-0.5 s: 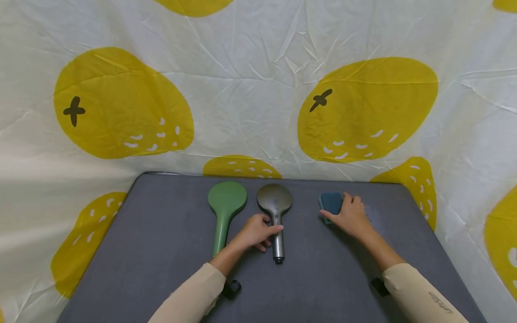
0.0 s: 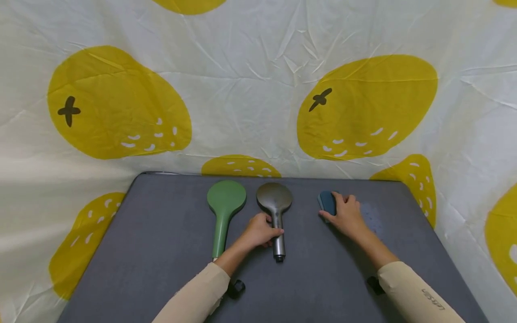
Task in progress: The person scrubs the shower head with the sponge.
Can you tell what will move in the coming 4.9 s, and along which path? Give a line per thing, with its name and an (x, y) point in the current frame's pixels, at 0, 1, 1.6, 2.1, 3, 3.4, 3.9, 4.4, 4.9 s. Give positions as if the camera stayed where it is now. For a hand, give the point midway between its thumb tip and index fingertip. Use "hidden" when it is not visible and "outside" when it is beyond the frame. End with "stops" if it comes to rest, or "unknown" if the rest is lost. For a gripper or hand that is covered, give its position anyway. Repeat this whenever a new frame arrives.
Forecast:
silver shower head: (275, 208) (273, 207) (274, 199) (274, 187) (275, 171) (272, 185) (278, 181) (270, 172) (264, 186)
blue sponge: (328, 204) (327, 206) (330, 198) (321, 179) (270, 186) (272, 164) (282, 140) (258, 196) (270, 173)
left hand: (283, 229) (280, 228) (279, 224) (277, 218) (277, 210) (278, 210) (278, 212) (272, 212) (270, 211)
right hand: (333, 202) (334, 205) (338, 197) (325, 186) (280, 201) (279, 176) (286, 154) (272, 203) (281, 181)

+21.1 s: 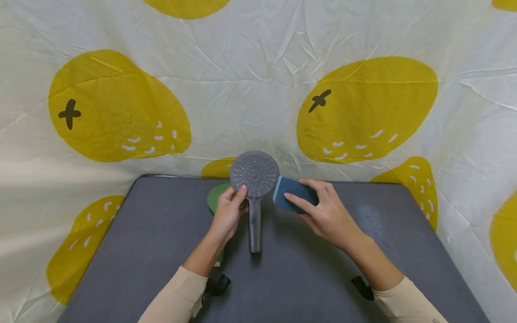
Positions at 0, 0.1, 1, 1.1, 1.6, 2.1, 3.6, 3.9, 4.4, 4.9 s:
silver shower head: (254, 184) (255, 183) (255, 168) (254, 166) (255, 165) (248, 159) (248, 166) (247, 162) (249, 161) (238, 154)
blue sponge: (293, 196) (291, 195) (269, 227) (268, 232) (265, 196) (266, 219) (262, 235) (264, 216) (264, 191) (272, 203)
left hand: (252, 184) (253, 184) (255, 173) (254, 172) (257, 170) (248, 161) (245, 160) (245, 156) (245, 156) (236, 156)
right hand: (296, 205) (293, 205) (276, 235) (275, 238) (271, 206) (274, 229) (273, 241) (273, 224) (271, 201) (278, 212)

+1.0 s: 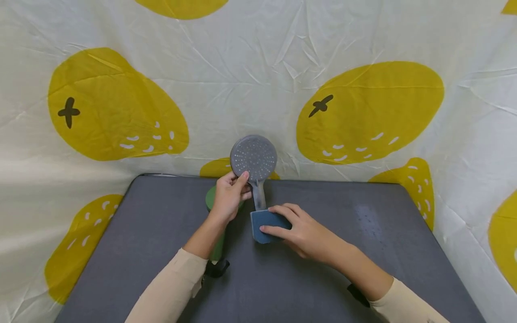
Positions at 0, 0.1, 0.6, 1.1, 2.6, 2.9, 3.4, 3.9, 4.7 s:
silver shower head: (254, 167) (253, 165) (255, 164) (247, 158) (247, 166) (247, 162) (248, 160) (238, 153) (232, 151)
blue sponge: (268, 226) (268, 231) (265, 195) (266, 218) (261, 235) (264, 215) (264, 190) (272, 202) (271, 201)
left hand: (255, 173) (254, 171) (256, 169) (247, 161) (245, 159) (245, 155) (244, 156) (236, 155) (229, 152)
right hand: (275, 234) (275, 238) (271, 205) (274, 228) (273, 240) (273, 223) (271, 200) (278, 211) (278, 207)

